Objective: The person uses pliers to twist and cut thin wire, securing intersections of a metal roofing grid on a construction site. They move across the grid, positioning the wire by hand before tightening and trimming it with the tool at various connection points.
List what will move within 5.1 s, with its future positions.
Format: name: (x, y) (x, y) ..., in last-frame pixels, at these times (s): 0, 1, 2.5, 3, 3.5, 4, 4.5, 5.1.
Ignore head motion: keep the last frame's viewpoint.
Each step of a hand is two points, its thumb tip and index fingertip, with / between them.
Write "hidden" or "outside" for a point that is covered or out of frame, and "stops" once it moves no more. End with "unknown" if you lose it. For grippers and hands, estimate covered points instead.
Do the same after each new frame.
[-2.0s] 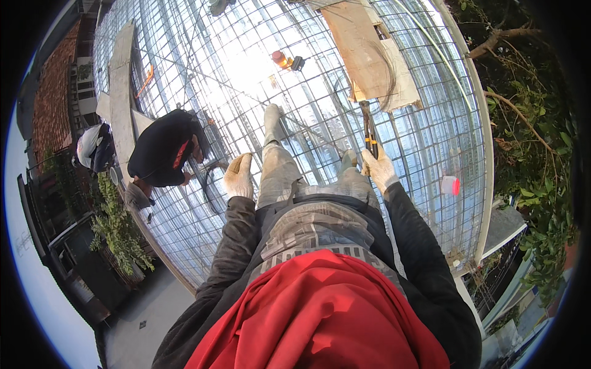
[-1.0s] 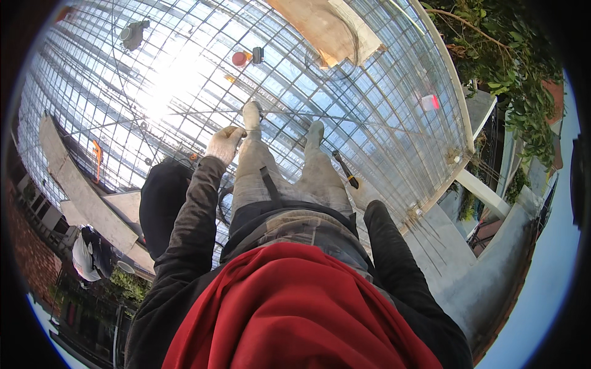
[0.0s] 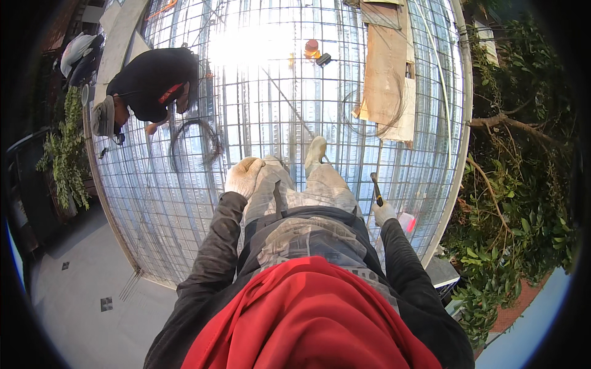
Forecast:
pliers with black and yellow handles: (377, 191) (328, 123) (310, 109) stops
left hand: (258, 163)/(259, 165) (273, 170)/(277, 170) (300, 126)/(300, 123) (294, 124)/(296, 125) (296, 132)/(292, 126) (297, 129)/(297, 128) (300, 126)/(298, 124) (297, 126)/(297, 121)
right hand: (372, 205)/(374, 206) (333, 130)/(342, 129) (300, 122)/(302, 121) (302, 123)/(301, 122) (304, 122)/(303, 123) stops

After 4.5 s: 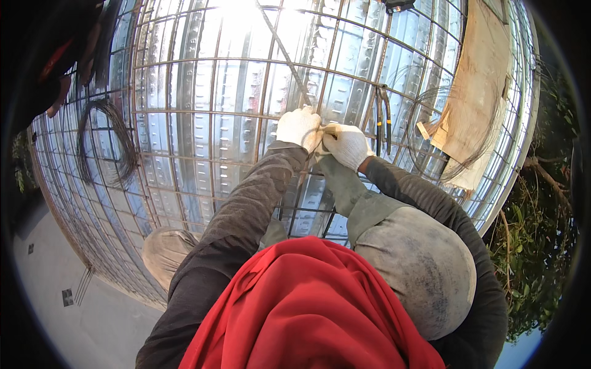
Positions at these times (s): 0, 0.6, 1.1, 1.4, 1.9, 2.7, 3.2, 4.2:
pliers with black and yellow handles: (382, 115) (382, 115) (382, 115) (382, 115) (382, 115) (382, 115) (382, 115) (401, 124)
left hand: (319, 130)/(315, 124) (311, 130)/(315, 120) (305, 126)/(318, 104) (299, 125)/(297, 117) (315, 142)/(318, 123) (315, 130)/(313, 125) (326, 113)/(326, 107) (312, 122)/(317, 120)
right hand: (327, 136)/(326, 135) (334, 134)/(329, 131) (326, 142)/(320, 139) (329, 138)/(323, 132) (332, 140)/(325, 136) (325, 129)/(323, 124) (327, 142)/(324, 135) (384, 142)/(381, 139)

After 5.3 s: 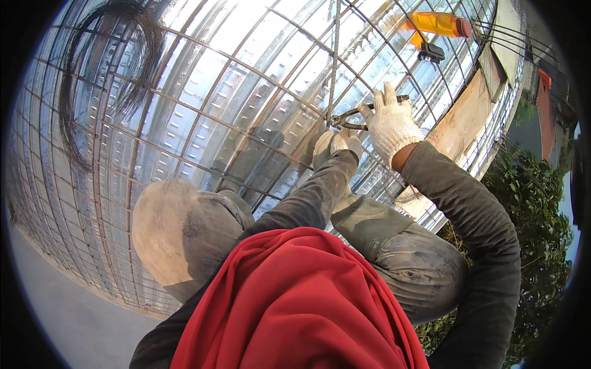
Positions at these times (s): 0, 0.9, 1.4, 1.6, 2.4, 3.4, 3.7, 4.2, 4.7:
pliers with black and yellow handles: (363, 115) (347, 124) (356, 113) (356, 143) (360, 128) (361, 132) (358, 124) (356, 132) (342, 114)
left hand: (354, 124)/(353, 129) (355, 124)/(353, 127) (349, 124)/(358, 121) (339, 123)/(354, 119) (334, 101)/(344, 116) (331, 103)/(344, 115) (332, 101)/(345, 113) (328, 109)/(345, 115) (328, 95)/(327, 98)
right hand: (374, 127)/(364, 103) (361, 135)/(358, 111) (378, 111)/(382, 108) (359, 161)/(364, 167) (381, 142)/(388, 134) (381, 149)/(387, 142) (378, 136)/(386, 136) (369, 145)/(379, 140) (352, 136)/(357, 140)

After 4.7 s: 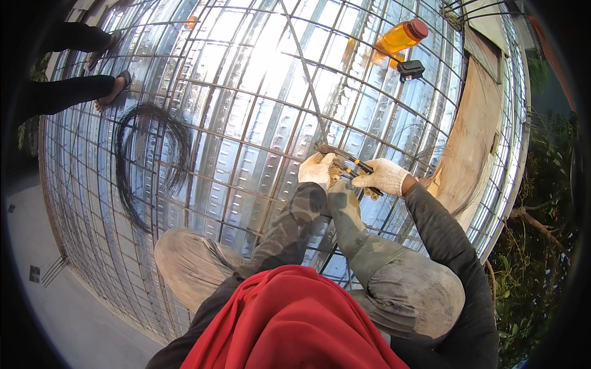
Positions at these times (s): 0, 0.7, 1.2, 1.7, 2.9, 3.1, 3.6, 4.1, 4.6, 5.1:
pliers with black and yellow handles: (348, 163) (317, 161) (297, 131) (305, 145) (308, 137) stops
short piece of thin tie wire: hidden (277, 155) (273, 148) (261, 118) (299, 62) (304, 56) (302, 61) (298, 59) stops
left hand: (329, 151)/(331, 154) (256, 138)/(263, 137) (265, 138)/(267, 134) (237, 126)/(247, 118) (285, 77)/(274, 70) (286, 77)/(273, 69) (295, 72)/(289, 69) (295, 52)/(290, 40) (296, 58)/(289, 52) (297, 53)/(301, 40)
right hand: (352, 181)/(361, 184) (333, 174)/(323, 157) (281, 155)/(283, 147) (275, 108)/(271, 113) (337, 32)/(335, 34) (315, 44)/(315, 43) (307, 51)/(308, 52) (304, 69)/(302, 62) (298, 55)/(301, 57) (303, 78)/(303, 62)

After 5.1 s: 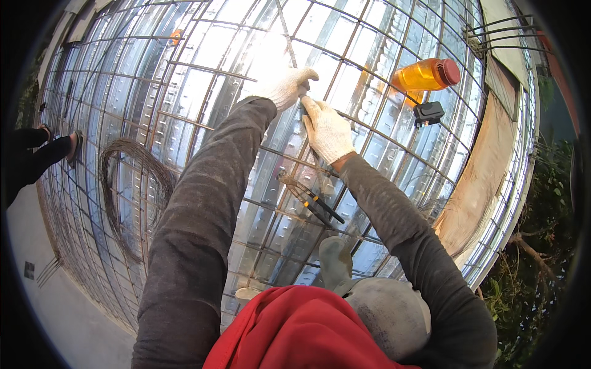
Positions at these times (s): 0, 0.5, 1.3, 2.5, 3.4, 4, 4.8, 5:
pliers with black and yellow handles: (309, 198) (310, 197) (356, 88) (331, 80) (328, 78) (339, 95) hidden hidden
left hand: (306, 90)/(312, 73) (302, 103)/(304, 92) (336, 228)/(330, 204) (334, 225)/(337, 205) (336, 227)/(336, 207) (340, 79)/(348, 84) (339, 81)/(334, 70) (344, 80)/(334, 69)
right hand: (310, 123)/(313, 102) (321, 214)/(319, 189) (375, 91)/(356, 71) (336, 84)/(333, 68) (355, 74)/(362, 64) (360, 104)/(361, 98) (329, 75)/(327, 65) (337, 78)/(342, 71)

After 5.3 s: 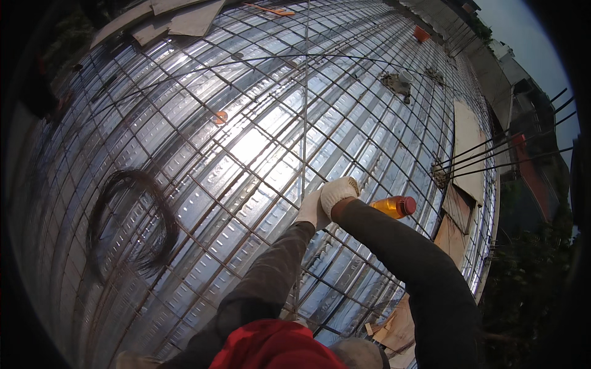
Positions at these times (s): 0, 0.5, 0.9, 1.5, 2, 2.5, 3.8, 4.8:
pliers with black and yellow handles: hidden (296, 231) (291, 282) (300, 273) stops
left hand: (327, 201)/(323, 191) (304, 243)/(303, 221) outside/(213, 353) (207, 358)/(207, 339) (225, 366)/(220, 351) outside unknown
right hand: (322, 196)/(325, 193) (306, 249)/(316, 250) (294, 298)/(299, 277) (310, 303)/(323, 290) (333, 315)/(334, 319) (387, 344)/(385, 344) unknown

